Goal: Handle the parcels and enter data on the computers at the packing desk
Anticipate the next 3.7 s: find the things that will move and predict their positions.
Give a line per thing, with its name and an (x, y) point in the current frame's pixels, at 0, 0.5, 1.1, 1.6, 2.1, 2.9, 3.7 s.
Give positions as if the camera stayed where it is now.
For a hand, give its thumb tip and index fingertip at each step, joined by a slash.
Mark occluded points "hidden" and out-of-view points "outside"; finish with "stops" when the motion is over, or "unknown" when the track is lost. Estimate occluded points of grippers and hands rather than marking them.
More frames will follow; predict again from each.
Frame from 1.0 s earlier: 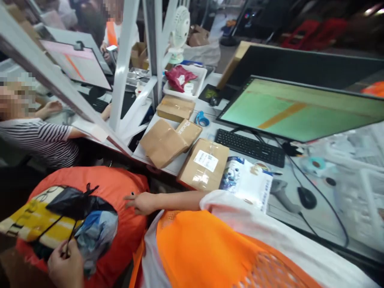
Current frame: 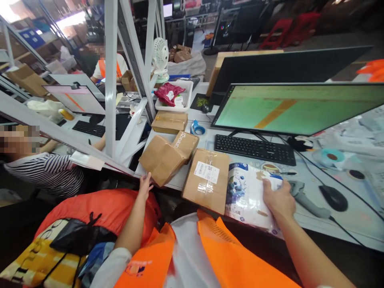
blue and white printed box: (253, 196) (246, 184) stops
small cardboard box printed 'beauty': (185, 145) (185, 145) (181, 145) (180, 143) (170, 130) (150, 142) (150, 142)
plain flat cardboard box: (161, 160) (163, 158) (156, 154) (151, 154) (155, 154) (161, 154) (161, 154)
left hand: (151, 171)/(148, 173) (157, 171)/(157, 170) (151, 170)/(156, 173) (137, 165)/(131, 166) unknown
right hand: (265, 177)/(284, 180) (211, 135)/(216, 129) (183, 143)/(191, 140) (185, 138)/(185, 132) (179, 119)/(182, 116) (217, 166)/(228, 159) (210, 168)/(223, 161)

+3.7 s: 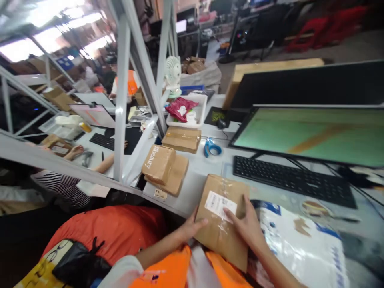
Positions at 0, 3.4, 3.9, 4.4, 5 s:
blue and white printed box: (298, 246) (298, 246) (278, 248) (262, 249) (266, 235)
large cardboard box with white label: (223, 218) (195, 199) stops
left hand: (206, 221)/(205, 206) (94, 256)/(97, 247) (103, 246)/(105, 236) (188, 248)/(191, 237) (218, 243)/(219, 234)

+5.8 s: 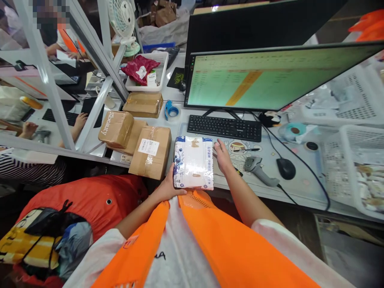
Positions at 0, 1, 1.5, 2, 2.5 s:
blue and white printed box: (194, 163) (197, 158) (197, 170) (195, 181) (189, 171)
right hand: (214, 143)/(215, 139) (210, 139)/(205, 140) (211, 142)/(208, 143) (211, 150)/(204, 144) (289, 169)/(296, 158)

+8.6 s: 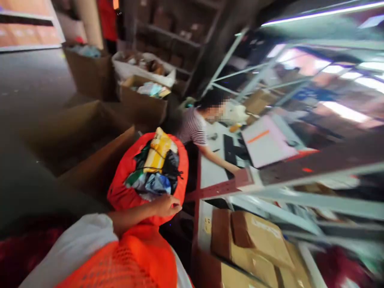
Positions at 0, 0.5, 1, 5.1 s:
left hand: (179, 208)/(175, 213) (164, 190)/(163, 192) (192, 215)/(192, 212) (228, 165)/(223, 163)

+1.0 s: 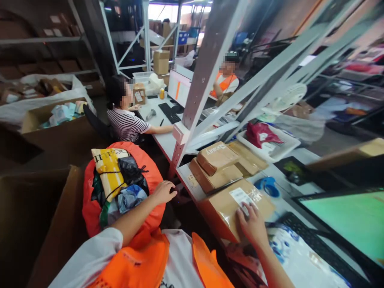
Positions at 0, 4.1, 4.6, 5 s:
left hand: (174, 193)/(173, 189) (174, 131)/(170, 132) (178, 129)/(175, 130) (176, 132)/(173, 133)

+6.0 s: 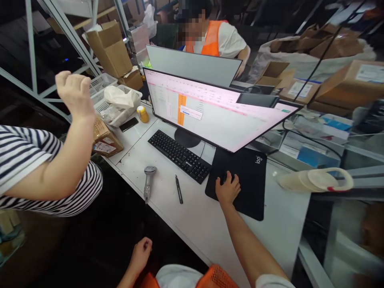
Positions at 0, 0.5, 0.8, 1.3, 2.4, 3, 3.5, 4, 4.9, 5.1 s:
left hand: (149, 240)/(152, 245) (150, 238)/(146, 223) (149, 233)/(143, 220) stops

